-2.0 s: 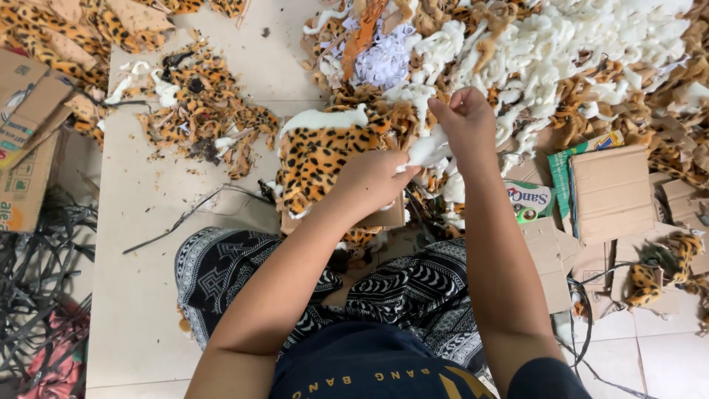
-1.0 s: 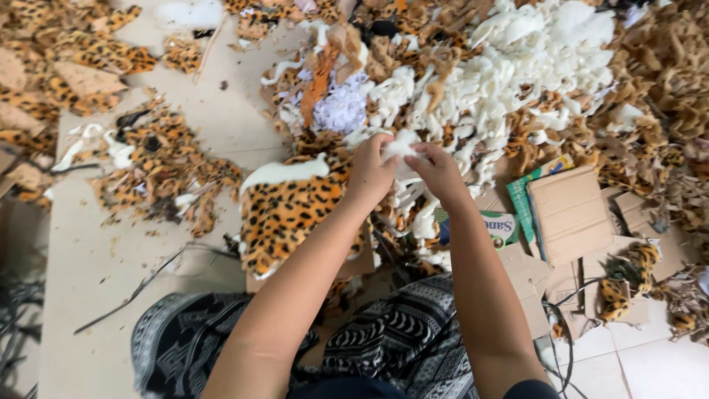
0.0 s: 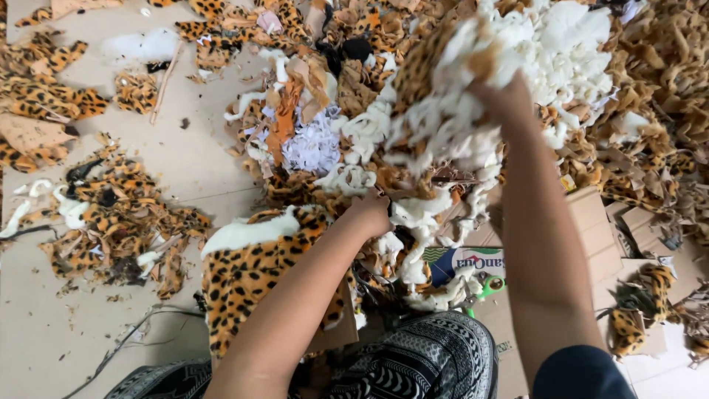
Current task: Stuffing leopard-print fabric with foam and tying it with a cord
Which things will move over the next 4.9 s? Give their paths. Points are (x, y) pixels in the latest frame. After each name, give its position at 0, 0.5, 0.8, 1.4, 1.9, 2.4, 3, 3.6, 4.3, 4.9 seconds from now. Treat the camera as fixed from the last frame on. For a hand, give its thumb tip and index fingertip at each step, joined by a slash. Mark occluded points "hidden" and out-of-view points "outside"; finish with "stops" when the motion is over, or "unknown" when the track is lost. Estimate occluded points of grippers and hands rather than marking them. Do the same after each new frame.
stack of leopard-print fabric: (257, 277) (257, 277) (257, 277) (257, 277) (257, 277) (257, 277) (270, 304) (280, 278) (273, 286) (273, 286)
bunch of white foam strips: (454, 100) (396, 104) (383, 141) stops
small leopard-print fabric scrap: hidden hidden (438, 157) (405, 159) (288, 288) (259, 351) (255, 348) (277, 288) hidden hidden
left hand: (392, 226)/(386, 198) (370, 205)/(384, 177) (378, 202)/(378, 190) (430, 171)/(417, 168) (255, 307)/(241, 276) (222, 395)/(223, 349) (220, 351)/(224, 320) (271, 295)/(259, 262) (452, 265)/(455, 251) (497, 290)/(499, 268)
right hand: (467, 83)/(478, 74) (404, 111)/(415, 63) (441, 170)/(437, 156) (421, 195)/(417, 181) (321, 274)/(326, 260) (288, 360)/(276, 343) (273, 339)/(263, 313) (279, 298)/(287, 262) (455, 257)/(462, 233) (503, 282)/(506, 278)

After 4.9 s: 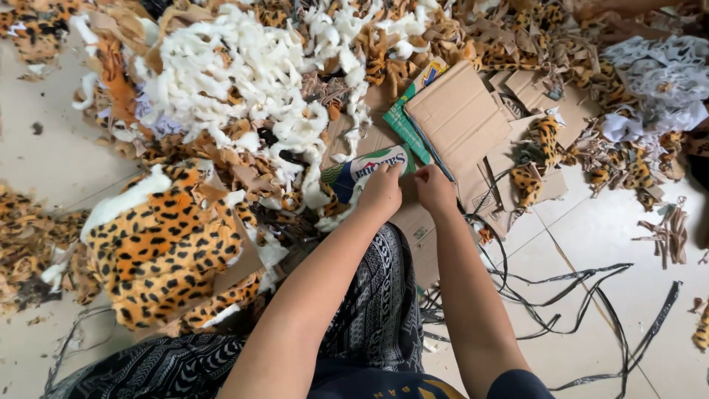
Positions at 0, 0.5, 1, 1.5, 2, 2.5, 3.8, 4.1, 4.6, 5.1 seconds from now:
cardboard piece with green and yellow stripe: (421, 231) (460, 92) (98, 205) (164, 255) (172, 253) (143, 266) (155, 263) (180, 257) (187, 270) (183, 276)
stack of leopard-print fabric: (166, 249) (166, 249) (166, 249) (166, 249) (166, 249) hidden hidden (120, 302) (125, 311) (134, 321)
left hand: (396, 185)/(396, 165) (389, 137)/(383, 158) (55, 252)/(41, 236) (118, 285)/(97, 269) (121, 283)/(102, 267) (153, 251)/(139, 222) (242, 312)/(277, 311) (254, 305)/(268, 292) (249, 305)/(265, 291) (236, 288)/(257, 275)
right hand: (413, 179)/(416, 175) (420, 111)/(419, 101) (241, 156)/(243, 155) (253, 236)/(256, 214) (256, 242)/(259, 220) (153, 246)/(156, 211) (65, 191)/(113, 182) (65, 218)/(141, 195) (77, 230)/(151, 211) (81, 238)/(160, 210)

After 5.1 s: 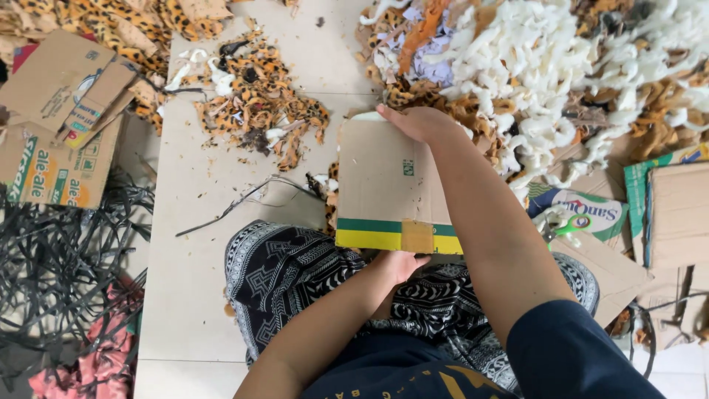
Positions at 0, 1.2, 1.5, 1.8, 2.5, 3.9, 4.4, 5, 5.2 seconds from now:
cardboard piece with green and yellow stripe: (397, 183) (401, 170) (404, 172) (400, 169) (413, 170) (401, 170) stops
black strap cord: (244, 197) (244, 197) (244, 197) (244, 197) (244, 197) (244, 197) (244, 197) (239, 212) (244, 215)
left hand: (409, 219)/(416, 221) (429, 218)/(443, 244) (449, 234)/(449, 233) (420, 168)/(405, 142) (450, 146)/(438, 128) (532, 73)/(541, 61) (306, 132)/(312, 129) (309, 204)/(310, 192) (315, 195)/(311, 191)
right hand: (377, 107)/(407, 121) (392, 123)/(405, 106) (421, 98)/(427, 85) (415, 170)/(424, 136) (550, 144)/(556, 130) (533, 109)/(546, 83) (458, 193)/(453, 192) (469, 189)/(465, 187) (468, 202)/(468, 202)

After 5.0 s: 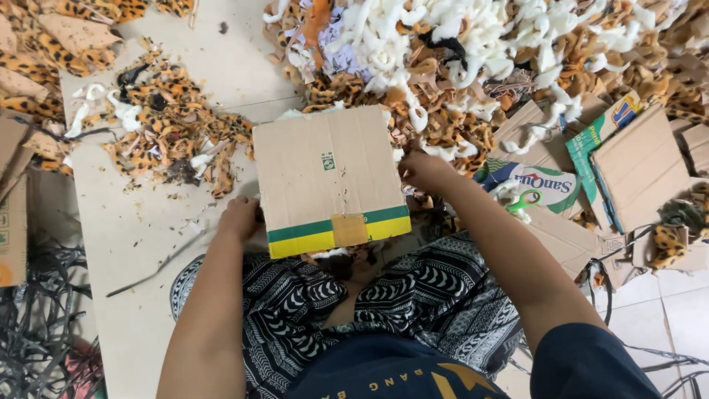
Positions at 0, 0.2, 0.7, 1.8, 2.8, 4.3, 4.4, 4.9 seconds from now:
black strap cord: (172, 258) (180, 258) (177, 257) (221, 189) (309, 121) (322, 155) (321, 154) (315, 174)
left hand: (257, 223)/(256, 210) (261, 213)/(257, 210) (260, 219)/(256, 202) (185, 169)/(183, 182) (272, 148)/(276, 142) (320, 148)/(312, 150) (323, 151)/(308, 157) (295, 184)/(285, 195)
right hand: (410, 178)/(407, 176) (415, 189)/(416, 187) (419, 214)/(423, 206) (447, 161)/(446, 159) (351, 118)/(351, 120) (320, 129)/(323, 135) (323, 129)/(331, 135) (349, 119)/(362, 138)

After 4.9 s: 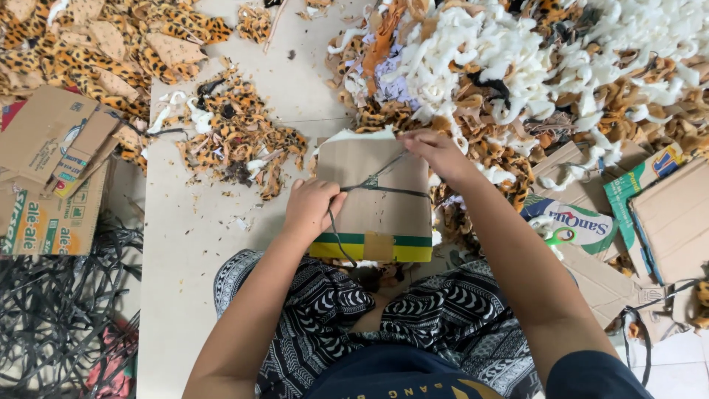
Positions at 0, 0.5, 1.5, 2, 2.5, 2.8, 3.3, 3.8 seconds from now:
black strap cord: (368, 185) (370, 185) (366, 170) (372, 180) (380, 179) (382, 166) (394, 161) (380, 170)
left hand: (343, 195)/(333, 204) (363, 172)/(362, 188) (366, 160)/(358, 186) (389, 179)/(374, 201) (377, 170)/(366, 170) (397, 162)/(370, 160) (392, 198)/(378, 165) (383, 174)/(388, 178)
right hand: (402, 141)/(411, 159) (412, 113)/(400, 112) (383, 143)/(354, 136) (364, 136)/(366, 156) (373, 153)/(373, 164) (372, 157)/(378, 170) (393, 161)/(400, 181) (387, 140)/(387, 168)

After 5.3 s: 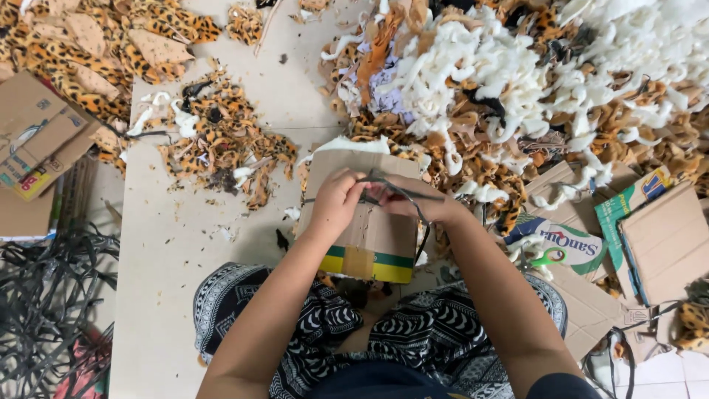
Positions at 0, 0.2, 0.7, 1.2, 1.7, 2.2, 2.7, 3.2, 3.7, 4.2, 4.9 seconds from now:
black strap cord: (371, 183) (373, 179) (371, 187) (373, 186) (378, 184) (371, 193) (364, 197) (358, 201) (363, 213) (361, 205) (359, 204)
left hand: (363, 179)/(365, 186) (366, 173)/(366, 177) (368, 197)/(362, 190) (369, 188)/(369, 204) (373, 180)/(376, 194) (356, 187)/(357, 206) (367, 196)/(369, 203) (365, 197)/(366, 208) (361, 212)/(373, 213) (356, 192)/(353, 202) (346, 224)/(332, 216)
right hand: (376, 210)/(370, 201) (361, 201)/(366, 195) (370, 182)/(377, 186) (370, 172)/(379, 183) (372, 182)/(381, 191) (379, 163)/(380, 177) (364, 191)/(367, 202) (365, 214)/(363, 192) (378, 207)/(371, 202) (363, 202)/(360, 192) (377, 192)/(377, 182)

